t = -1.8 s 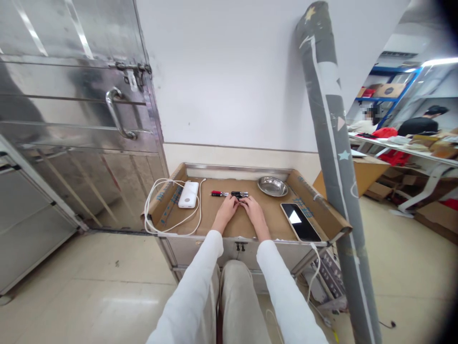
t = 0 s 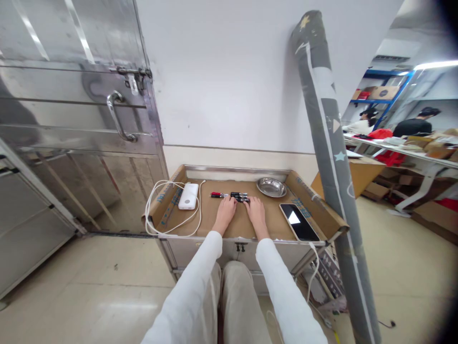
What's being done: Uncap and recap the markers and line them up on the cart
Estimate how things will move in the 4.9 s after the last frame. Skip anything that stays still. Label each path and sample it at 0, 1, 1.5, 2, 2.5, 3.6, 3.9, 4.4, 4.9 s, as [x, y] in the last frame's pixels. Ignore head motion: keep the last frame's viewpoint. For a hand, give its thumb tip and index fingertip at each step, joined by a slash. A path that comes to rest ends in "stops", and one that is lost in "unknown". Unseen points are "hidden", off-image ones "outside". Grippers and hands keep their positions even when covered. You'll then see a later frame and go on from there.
black-capped marker: [219, 197] [220, 197] [238, 200] [237, 198] [239, 200] [237, 198] [241, 202] stops
left hand: [234, 202]/[236, 203] [222, 201]/[221, 200] [242, 204]/[242, 201] [234, 196]/[232, 192] [234, 197]/[235, 193] [227, 195]/[228, 191] [238, 205]/[240, 205] [233, 205]/[238, 202] [235, 206]/[236, 205]
right hand: [246, 202]/[247, 199] [244, 207]/[237, 206] [245, 205]/[241, 197] [244, 203]/[239, 198] [241, 204]/[239, 200] [246, 201]/[244, 199] [250, 199]/[248, 199] [244, 203]/[240, 204] [243, 205]/[240, 203]

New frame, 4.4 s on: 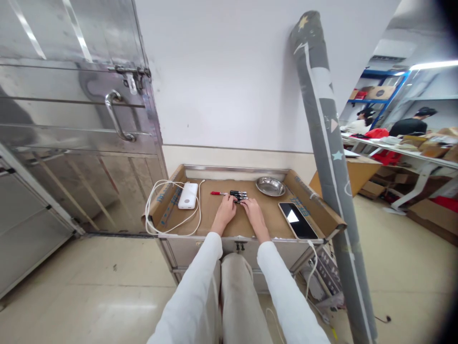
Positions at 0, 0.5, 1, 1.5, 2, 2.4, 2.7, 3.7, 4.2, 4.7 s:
red-capped marker: [220, 193] [220, 193] [220, 193] [220, 193] [219, 194] [229, 196] [237, 198] [233, 196] [236, 196] [238, 202]
left hand: [233, 204]/[238, 202] [234, 205]/[235, 204] [233, 203]/[234, 204] [228, 199]/[230, 199] [220, 197]/[222, 194] [230, 197]/[229, 198] [238, 201]/[239, 199] [231, 195]/[232, 186] [229, 195]/[230, 192] [235, 204]/[237, 203]
right hand: [243, 203]/[239, 203] [242, 205]/[239, 202] [246, 203]/[241, 201] [249, 204]/[242, 203] [246, 206]/[239, 205] [248, 203]/[243, 194] [243, 202]/[238, 196] [243, 203]/[238, 197] [247, 199]/[244, 198] [242, 204]/[239, 202]

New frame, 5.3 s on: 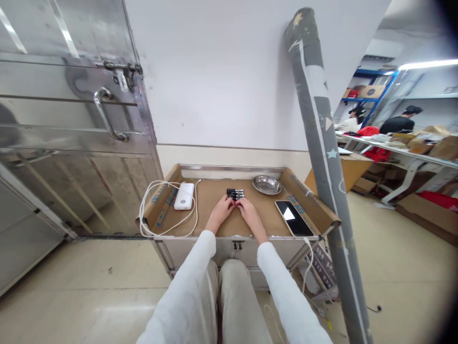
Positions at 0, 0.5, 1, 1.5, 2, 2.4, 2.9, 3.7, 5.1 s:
left hand: [233, 205]/[234, 206] [229, 202]/[230, 203] [217, 201]/[219, 198] [218, 201]/[220, 196] [225, 201]/[228, 200] [231, 205]/[233, 205] [231, 201]/[233, 202] [231, 196]/[234, 195] [233, 197]/[232, 197]
right hand: [239, 205]/[234, 205] [242, 202]/[239, 202] [250, 204]/[248, 201] [249, 204]/[246, 200] [248, 202]/[246, 199] [242, 205]/[239, 204] [239, 202]/[239, 203] [240, 196]/[238, 196] [237, 201]/[232, 191]

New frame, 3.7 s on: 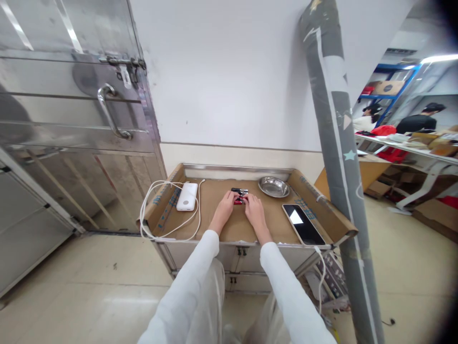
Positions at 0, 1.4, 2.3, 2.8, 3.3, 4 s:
red-capped marker: [240, 198] [236, 197] [218, 198] stops

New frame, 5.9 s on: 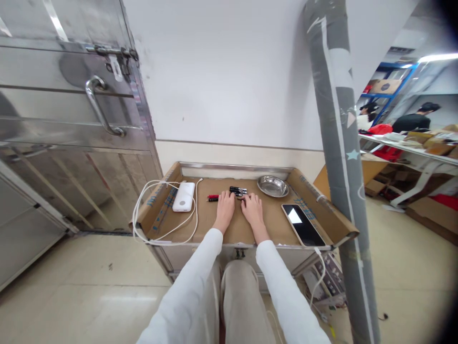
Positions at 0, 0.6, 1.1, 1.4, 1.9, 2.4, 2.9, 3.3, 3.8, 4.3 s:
black-capped marker: [239, 196] [239, 196] [240, 197] [243, 201] [239, 199] [218, 202] stops
black-capped marker: [238, 191] [238, 191] [238, 191] [238, 191] [238, 191] [238, 191] [238, 191] [239, 192] [238, 199] [239, 202]
left hand: [232, 199]/[234, 199] [236, 199]/[236, 200] [235, 200]/[240, 196] [242, 205]/[244, 201] [237, 203]/[236, 201] [222, 201]/[221, 200] [221, 202]/[220, 201] [232, 202]/[232, 200] [235, 202]/[233, 202] [238, 202]/[239, 203]
right hand: [245, 201]/[243, 199] [244, 200]/[244, 200] [244, 202]/[243, 202] [252, 199]/[250, 199] [247, 201]/[245, 200] [242, 202]/[239, 190] [242, 200]/[235, 194] [245, 199]/[242, 195] [244, 200]/[243, 200] [243, 202]/[242, 203]

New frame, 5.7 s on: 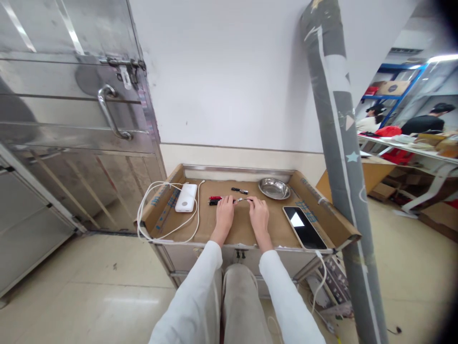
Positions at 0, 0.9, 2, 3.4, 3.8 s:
black-capped marker: [240, 200] [216, 205] [216, 210] stops
black-capped marker: [240, 190] [240, 190] [240, 190] [248, 200] [240, 200]
left hand: [235, 203]/[235, 202] [221, 207]/[221, 203] [238, 201]/[239, 200] [246, 206]/[247, 203] [234, 203]/[237, 201]
right hand: [250, 201]/[247, 199] [241, 198]/[239, 191] [245, 202]/[244, 202] [253, 199]/[250, 199] [249, 201]/[245, 200]

